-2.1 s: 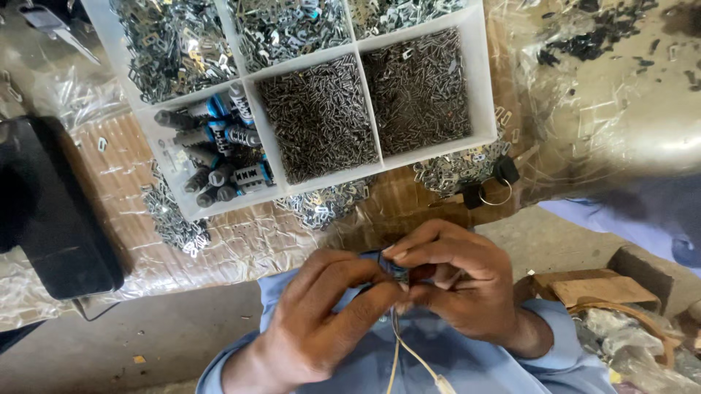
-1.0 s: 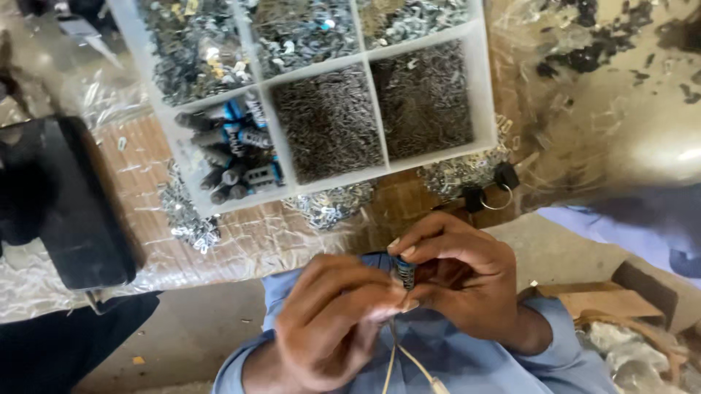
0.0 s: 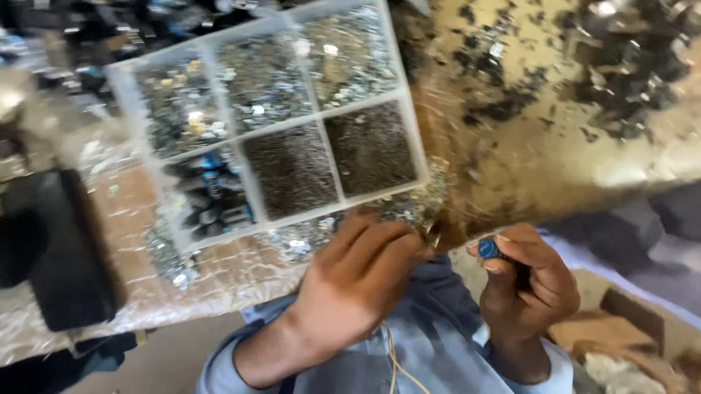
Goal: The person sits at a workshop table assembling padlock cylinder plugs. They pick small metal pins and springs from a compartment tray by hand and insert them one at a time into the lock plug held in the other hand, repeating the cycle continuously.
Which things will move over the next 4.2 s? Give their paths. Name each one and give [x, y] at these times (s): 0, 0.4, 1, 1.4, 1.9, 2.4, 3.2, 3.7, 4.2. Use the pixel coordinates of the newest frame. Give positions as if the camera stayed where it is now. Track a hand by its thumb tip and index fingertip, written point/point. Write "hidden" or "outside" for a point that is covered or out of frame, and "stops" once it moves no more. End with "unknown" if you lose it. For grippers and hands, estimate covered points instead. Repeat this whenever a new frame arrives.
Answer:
grey lock plug with blue cap: [489, 248] [316, 299] hidden hidden hidden hidden hidden hidden hidden
pair of black-headed keys on a ring: [430, 234] [283, 284] outside hidden hidden hidden hidden hidden hidden
grey lock plug with blue cap: hidden hidden hidden hidden hidden [274, 131] [319, 141] [316, 147] [311, 165]
left hand: [421, 266]/[411, 239] [273, 302]/[274, 286] outside/[231, 388] [220, 280]/[210, 269] [269, 257]/[263, 250] [247, 255]/[240, 239] [284, 168]/[276, 156] [298, 170]/[287, 154] [295, 168]/[285, 156]
right hand: [488, 259]/[497, 244] [320, 303]/[322, 289] outside/[287, 379] [231, 239]/[198, 213] [225, 237]/[227, 219] [290, 141]/[264, 113] [328, 166]/[317, 118] [325, 166]/[319, 121] [322, 173]/[313, 140]

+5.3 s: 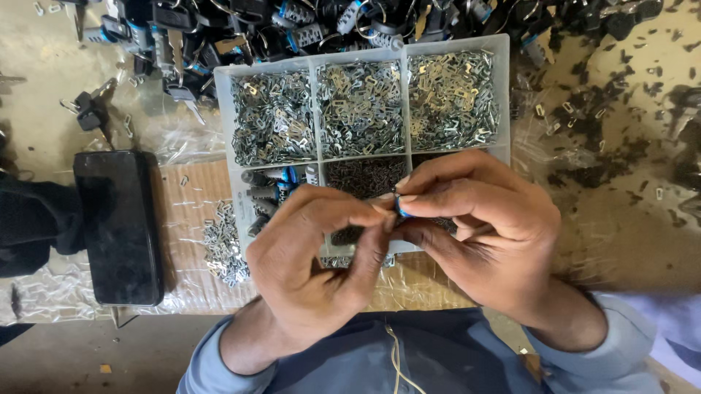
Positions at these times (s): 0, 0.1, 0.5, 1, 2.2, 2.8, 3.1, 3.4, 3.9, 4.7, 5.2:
grey lock plug with blue cap: [400, 207] [396, 205] [415, 185] [405, 208] [413, 189] [405, 207] [393, 209] [415, 185] [406, 202] [397, 208] [392, 214]
left hand: [381, 220]/[370, 209] [382, 210]/[371, 198] [375, 205]/[380, 190] [384, 210]/[363, 196] [389, 212]/[384, 202] [392, 216]/[381, 202] [397, 224]/[378, 205] [382, 199]/[374, 190] [381, 214]/[374, 197] [372, 221]/[371, 219] [378, 229]/[375, 224]
right hand: [404, 225]/[409, 203] [402, 211]/[404, 192] [419, 205]/[427, 162] [414, 215]/[422, 187] [418, 207]/[426, 166] [411, 216]/[419, 188] [405, 211]/[406, 195] [423, 207]/[434, 163] [419, 214]/[425, 183] [411, 215]/[409, 189] [410, 213]/[402, 200]

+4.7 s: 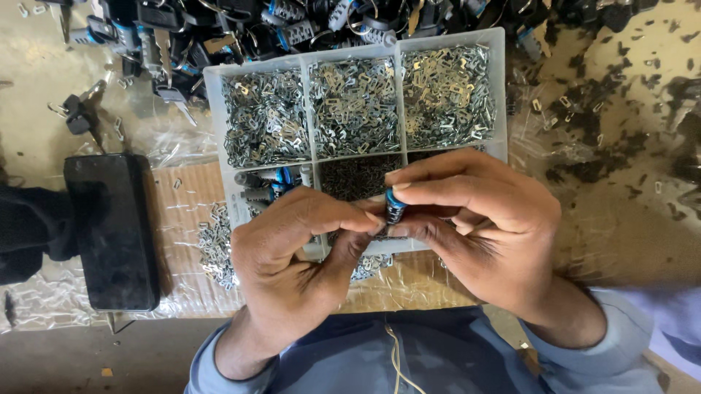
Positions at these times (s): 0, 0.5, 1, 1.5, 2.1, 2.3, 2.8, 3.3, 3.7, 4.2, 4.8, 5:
grey lock plug with blue cap: [394, 207] [389, 213] [400, 211] [392, 216] [409, 175] [409, 184] [403, 198] [406, 193] [409, 193] [406, 204] [417, 185] [409, 194]
left hand: [368, 221]/[367, 219] [375, 229]/[372, 224] [384, 220]/[366, 212] [374, 219]/[360, 209] [377, 188]/[378, 176] [386, 200]/[385, 184] [382, 214]/[365, 204] [371, 193]/[358, 187] [380, 209]/[383, 194] [390, 216]/[378, 203] [388, 198]/[374, 189] [382, 209]/[380, 195]
right hand: [408, 214]/[406, 188] [407, 212]/[399, 199] [399, 223]/[405, 188] [392, 224]/[391, 206] [409, 197]/[421, 153] [406, 200]/[415, 157] [404, 211]/[414, 181] [407, 206]/[415, 168] [408, 206]/[419, 168] [409, 218]/[417, 182] [415, 202]/[428, 162] [414, 206]/[421, 169]

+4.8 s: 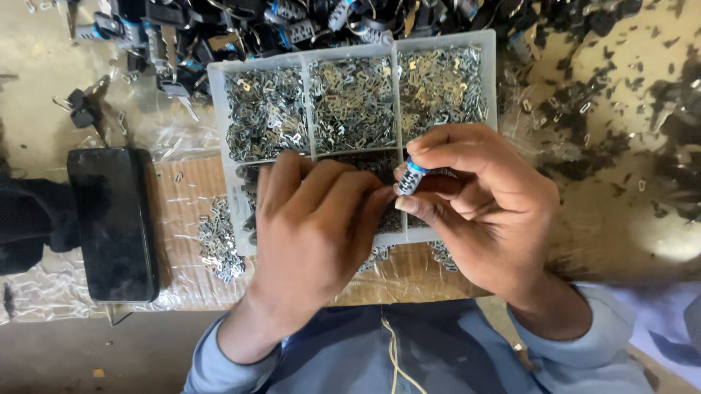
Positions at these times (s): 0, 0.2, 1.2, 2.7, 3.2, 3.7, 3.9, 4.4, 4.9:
grey lock plug with blue cap: [411, 178] [403, 187] [400, 199] [476, 338] [465, 346] [478, 320] [484, 318] [607, 326] [535, 257]
pair of black-headed keys on a ring: hidden hidden hidden hidden hidden outside [382, 345] [530, 326] [490, 266]
left hand: [383, 191]/[370, 182] [377, 202]/[375, 188] [368, 209]/[345, 210] unknown
right hand: [409, 195]/[422, 156] [408, 199]/[415, 162] [406, 208]/[413, 182] [476, 351]/[492, 327] [463, 356]/[477, 335] [474, 335]/[490, 312] [479, 333]/[497, 309] [578, 340]/[626, 320] [517, 278]/[552, 252]

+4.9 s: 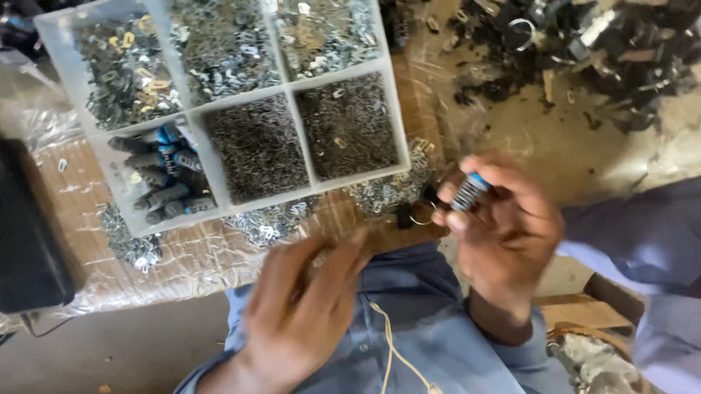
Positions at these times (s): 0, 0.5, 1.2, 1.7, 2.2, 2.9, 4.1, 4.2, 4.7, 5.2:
grey lock plug with blue cap: [469, 192] [397, 291] [357, 309] [365, 294] [367, 286] [413, 293] [362, 293] [360, 294] [373, 304] [375, 293]
left hand: [345, 256]/[351, 237] [289, 281]/[289, 264] [293, 283]/[290, 265] [302, 297]/[296, 286] [333, 310]/[345, 295] [352, 247]/[334, 198] [331, 299]/[328, 295] [340, 293]/[336, 293] [346, 295]/[342, 269] [306, 290]/[304, 279]
right hand: [456, 217]/[484, 182] [390, 316]/[401, 273] [357, 330]/[359, 293] [364, 315]/[365, 274] [368, 311]/[366, 280] [407, 307]/[416, 273] [360, 311]/[363, 274] [363, 312]/[362, 278] [379, 321]/[376, 289] [374, 314]/[378, 270]

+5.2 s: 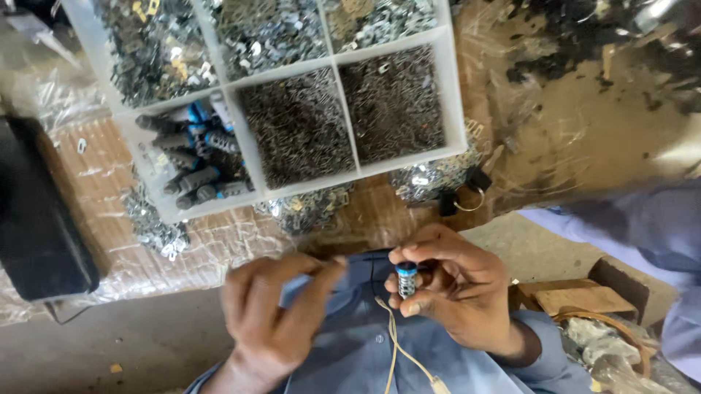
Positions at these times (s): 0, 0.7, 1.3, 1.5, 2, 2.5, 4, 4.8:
grey lock plug with blue cap: [406, 280] [328, 310] [348, 296] [349, 282] [351, 288] [378, 301] [443, 296] [364, 274]
left hand: [336, 278]/[336, 267] [302, 324]/[291, 294] [267, 304]/[263, 283] [306, 316]/[293, 311] [334, 319]/[337, 306] [313, 266]/[311, 257] [391, 241]/[376, 200] [339, 299]/[343, 289]
right hand: [405, 302]/[410, 258] [342, 326]/[325, 292] [355, 318]/[345, 277] [352, 303]/[349, 262] [357, 319]/[352, 282] [379, 320]/[379, 280] [437, 313]/[444, 269] [363, 298]/[365, 255]

